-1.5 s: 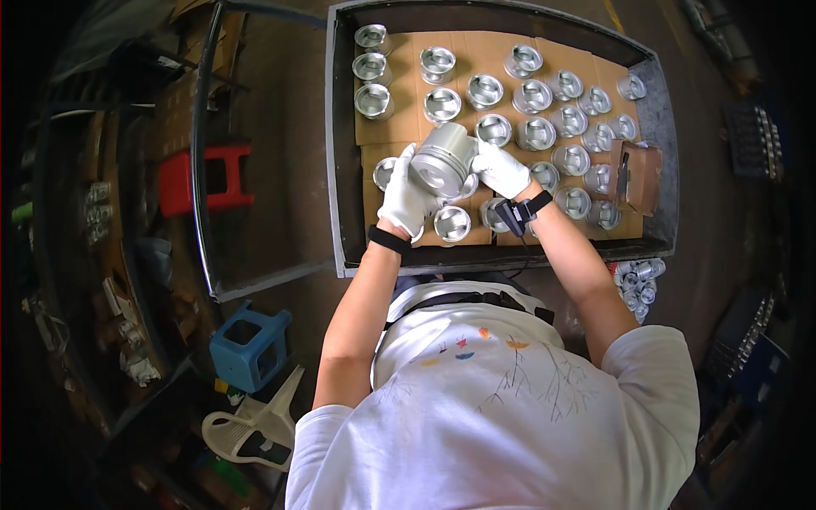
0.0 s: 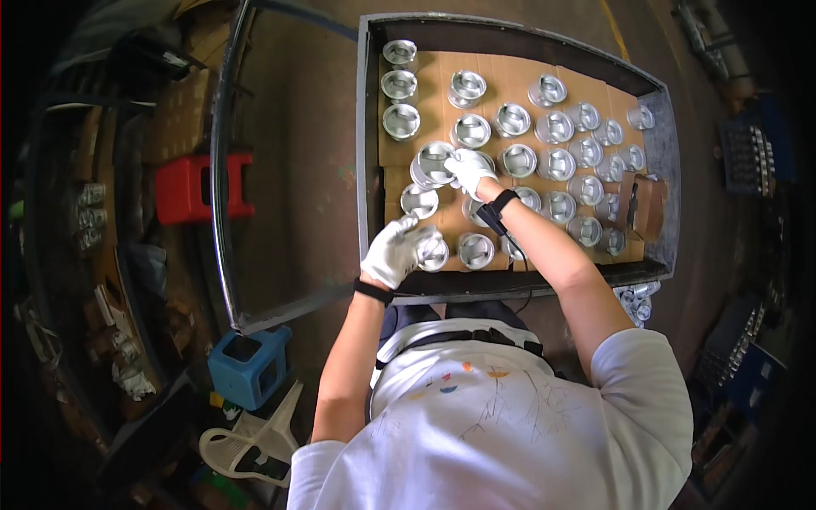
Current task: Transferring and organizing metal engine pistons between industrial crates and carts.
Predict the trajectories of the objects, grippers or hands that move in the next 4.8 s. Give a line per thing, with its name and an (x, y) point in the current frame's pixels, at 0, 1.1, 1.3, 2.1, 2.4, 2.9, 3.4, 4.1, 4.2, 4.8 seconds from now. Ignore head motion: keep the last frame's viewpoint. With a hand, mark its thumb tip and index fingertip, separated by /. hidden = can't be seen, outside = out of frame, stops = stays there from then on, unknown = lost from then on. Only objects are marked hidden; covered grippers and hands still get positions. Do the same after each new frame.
silver metal piston: (402, 121) (407, 118) (410, 126) (450, 177) (447, 184) (450, 186) (454, 198) (443, 189) (431, 171) (408, 126)
left hand: (408, 220)/(422, 217) (380, 242)/(394, 237) (373, 241)/(387, 235) (427, 174)/(457, 175) (428, 170)/(456, 171) (422, 172)/(447, 167) (422, 177)/(445, 174) (419, 176)/(448, 176) (421, 189)/(439, 182) (392, 237)/(405, 230)
right hand: (446, 162)/(444, 166) (412, 136)/(414, 127) (415, 130)/(416, 128) (462, 175)/(450, 167) (464, 190)/(458, 182) (467, 184)/(462, 176) (457, 177)/(457, 182) (465, 184)/(460, 184) (456, 169)/(451, 172) (421, 123)/(429, 125)

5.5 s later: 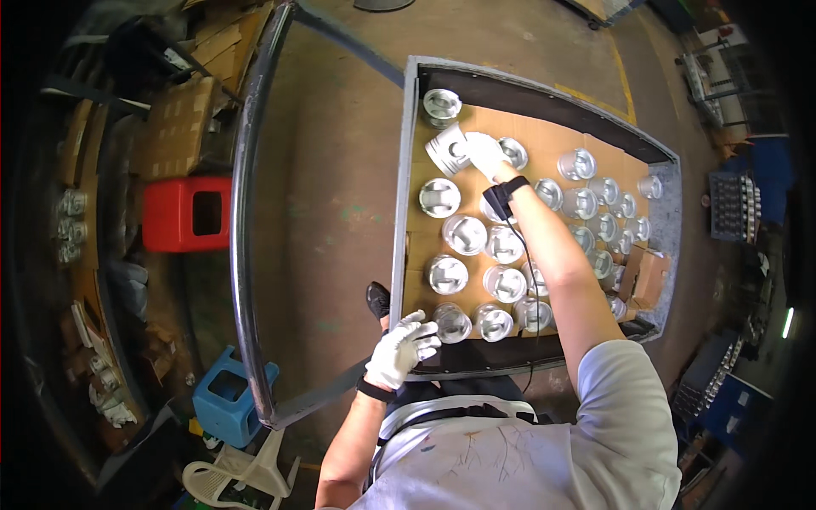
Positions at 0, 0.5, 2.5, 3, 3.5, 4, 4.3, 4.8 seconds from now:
silver metal piston: (449, 150) (495, 217) (491, 296) (474, 207) (440, 173) (455, 168) stops
silver metal piston: (441, 106) (441, 106) (441, 106) (441, 106) (441, 106) (431, 109) (445, 118) (511, 194)
left hand: (414, 326)/(424, 317) (448, 306)/(459, 301) (461, 276)/(486, 274) (450, 284)/(466, 281) (423, 323)/(436, 315) (416, 329)/(428, 322) (419, 325)/(431, 318) (462, 293)/(473, 293)
right hand: (460, 146)/(456, 142) (491, 224)/(485, 208) (511, 254)/(497, 251) (486, 204)/(478, 202) (446, 172)/(450, 177) (438, 124)/(438, 117) (457, 115)/(448, 113) (503, 212)/(500, 197)

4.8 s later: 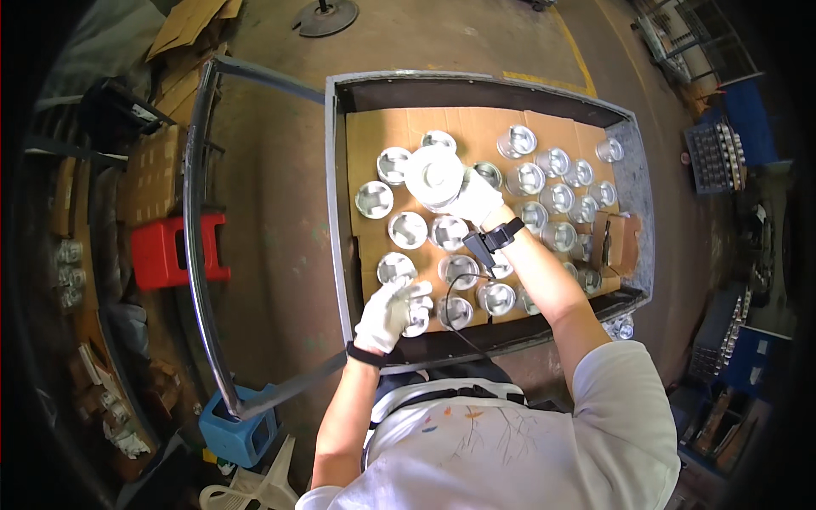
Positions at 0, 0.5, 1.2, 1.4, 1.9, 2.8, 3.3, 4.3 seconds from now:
silver metal piston: (435, 177) (458, 257) (468, 294) (461, 315) (456, 357) (457, 326) (453, 337) (511, 485)
silver metal piston: (413, 319) (413, 319) hidden hidden hidden (412, 317) (410, 316) (490, 389)
silver metal piston: (455, 312) (455, 312) (455, 312) (455, 312) (455, 312) (455, 312) (453, 304) (543, 490)
silver metal piston: (396, 269) (396, 269) (396, 269) (396, 269) (396, 269) (396, 269) (396, 269) (485, 382)
left hand: (399, 278)/(413, 278) (443, 253)/(469, 240) (447, 290)/(478, 276) (434, 306)/(460, 293) (432, 343)/(467, 338) (411, 310)/(408, 301) (405, 306)/(402, 303) (486, 369)/(501, 362)
right hand: (437, 197)/(432, 183) (483, 249)/(471, 243) (497, 293)/(493, 287) (477, 309)/(470, 300) (496, 316)/(489, 303) (458, 297)/(452, 301) (450, 307)/(441, 311) (524, 486)/(524, 479)

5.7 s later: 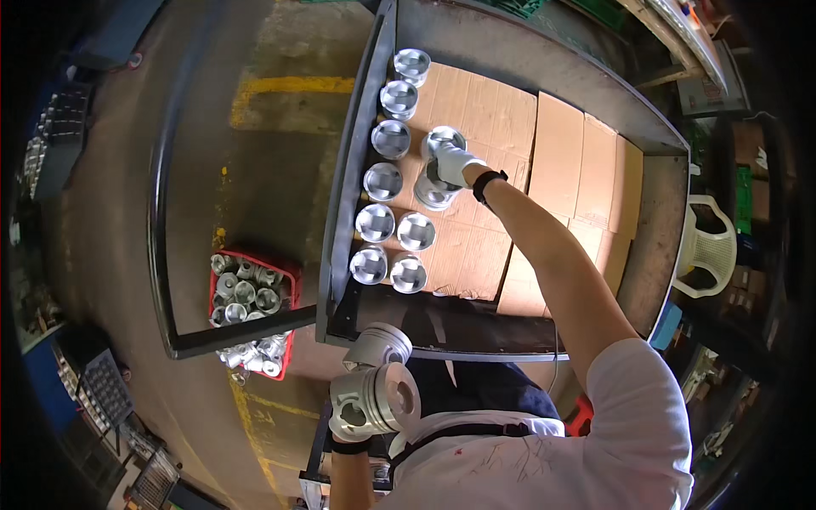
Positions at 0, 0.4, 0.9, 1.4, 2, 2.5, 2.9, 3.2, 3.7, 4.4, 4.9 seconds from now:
silver metal piston: (379, 399) (385, 391) (409, 359) (481, 280) (440, 280) (447, 247) (472, 109) (439, 84) (442, 75) stops
silver metal piston: (444, 145) (426, 145) stops
silver metal piston: (379, 348) (388, 340) (406, 310) (440, 229) (442, 106) (435, 107) stops
small cardboard box of tools: (362, 505) (362, 505) (362, 505) (362, 505) (362, 505) (362, 505) (362, 505) (362, 505) (362, 505) (362, 505) (354, 487)
left hand: (375, 394)/(367, 376) (388, 386)/(382, 369) (397, 345)/(410, 333) (465, 265)/(458, 256) (422, 284)/(414, 269) (431, 235)/(424, 232) (445, 244)/(437, 234) (429, 307)/(427, 300) (419, 363)/(418, 349) (439, 509)/(435, 503) (473, 493)/(471, 487)
right hand: (451, 169)/(452, 163) (427, 165)/(428, 164) (423, 175)/(424, 170) (459, 233)/(456, 227) (452, 108)/(450, 113) (449, 244)/(450, 234) (479, 106)/(475, 105) (445, 86)/(444, 92) (470, 94)/(470, 96) outside (346, 480)/(338, 472)

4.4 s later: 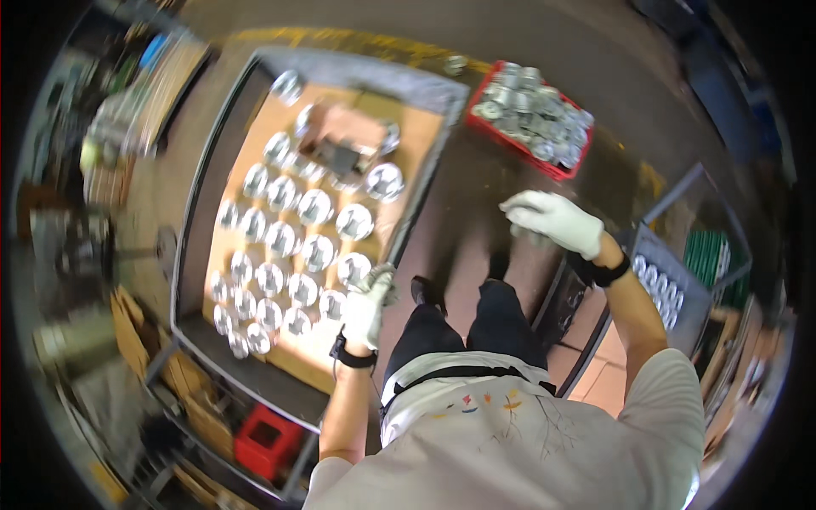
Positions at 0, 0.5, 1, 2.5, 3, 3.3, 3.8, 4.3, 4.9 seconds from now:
small cardboard box of tools: (342, 143) (350, 141) (291, 215) (284, 204) stops
silver metal piston: hidden hidden (367, 137) (385, 145) (383, 146) (410, 106) (462, 118) (574, 253) (614, 336)
silver metal piston: hidden hidden (340, 129) (340, 129) (345, 123) (357, 86) (415, 64) (615, 187) (653, 339)
silver metal piston: hidden (353, 178) (353, 178) (353, 188) (360, 178) (348, 145) (347, 150) (414, 156) (547, 272)
silver metal piston: (306, 121) (306, 121) (306, 121) (306, 121) (306, 121) (306, 121) (313, 140) (455, 145) (568, 267)
left hand: (386, 278)/(391, 271) (317, 320)/(322, 315) (379, 243)/(389, 247) (352, 186)/(344, 184) (355, 185)/(347, 185) (334, 146)/(331, 144) (334, 141)/(335, 139) (436, 170)/(438, 150) (552, 249)/(559, 255)
right hand: (516, 216)/(507, 212) (379, 136)/(391, 131) (333, 190)/(342, 189) (376, 147)/(383, 141) (372, 140)/(372, 145) (404, 104)/(393, 110) (458, 118)/(446, 117) (577, 242)/(569, 233) (626, 332)/(621, 333)

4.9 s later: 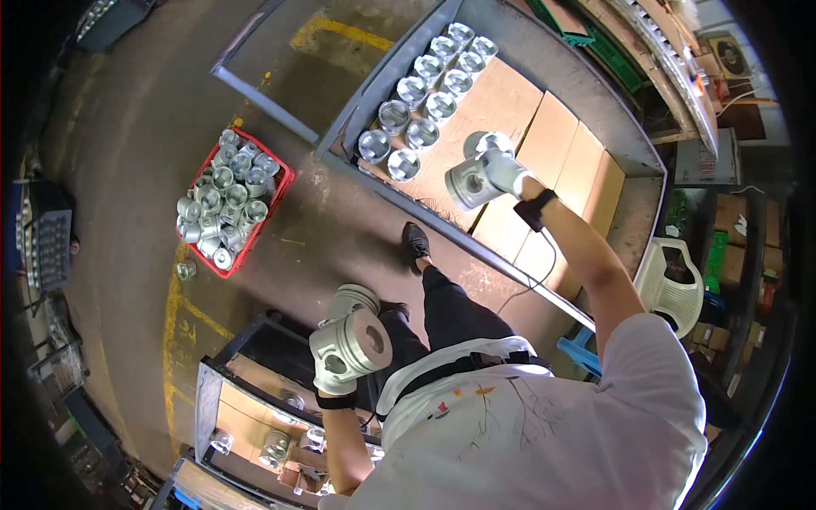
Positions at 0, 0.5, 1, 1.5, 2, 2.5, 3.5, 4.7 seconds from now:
silver metal piston: (472, 182) (440, 187) (431, 191) (438, 188) (432, 179) (432, 179) (432, 179) hidden
silver metal piston: (487, 148) (461, 145) (449, 144) (457, 138) (457, 138) (457, 138) (457, 138) hidden
silver metal piston: (352, 344) (374, 324) (371, 328) (394, 302) (486, 228) (457, 208) (492, 109) hidden
silver metal piston: (352, 306) (371, 280) (365, 285) (386, 253) (448, 183) (467, 134) (465, 131) hidden
left hand: (326, 343)/(336, 325) (344, 316)/(357, 304) (345, 323)/(356, 313) (396, 300)/(399, 293) (478, 207)/(472, 204) (444, 201)/(435, 191) (450, 162)/(443, 153) (326, 448)/(321, 441)
right hand: (472, 160)/(473, 162) (448, 177)/(453, 175) (437, 178)/(441, 171) (440, 176)/(440, 168) (462, 182)/(467, 182) (476, 132)/(473, 137) (502, 110)/(499, 110) (268, 350)/(264, 336)

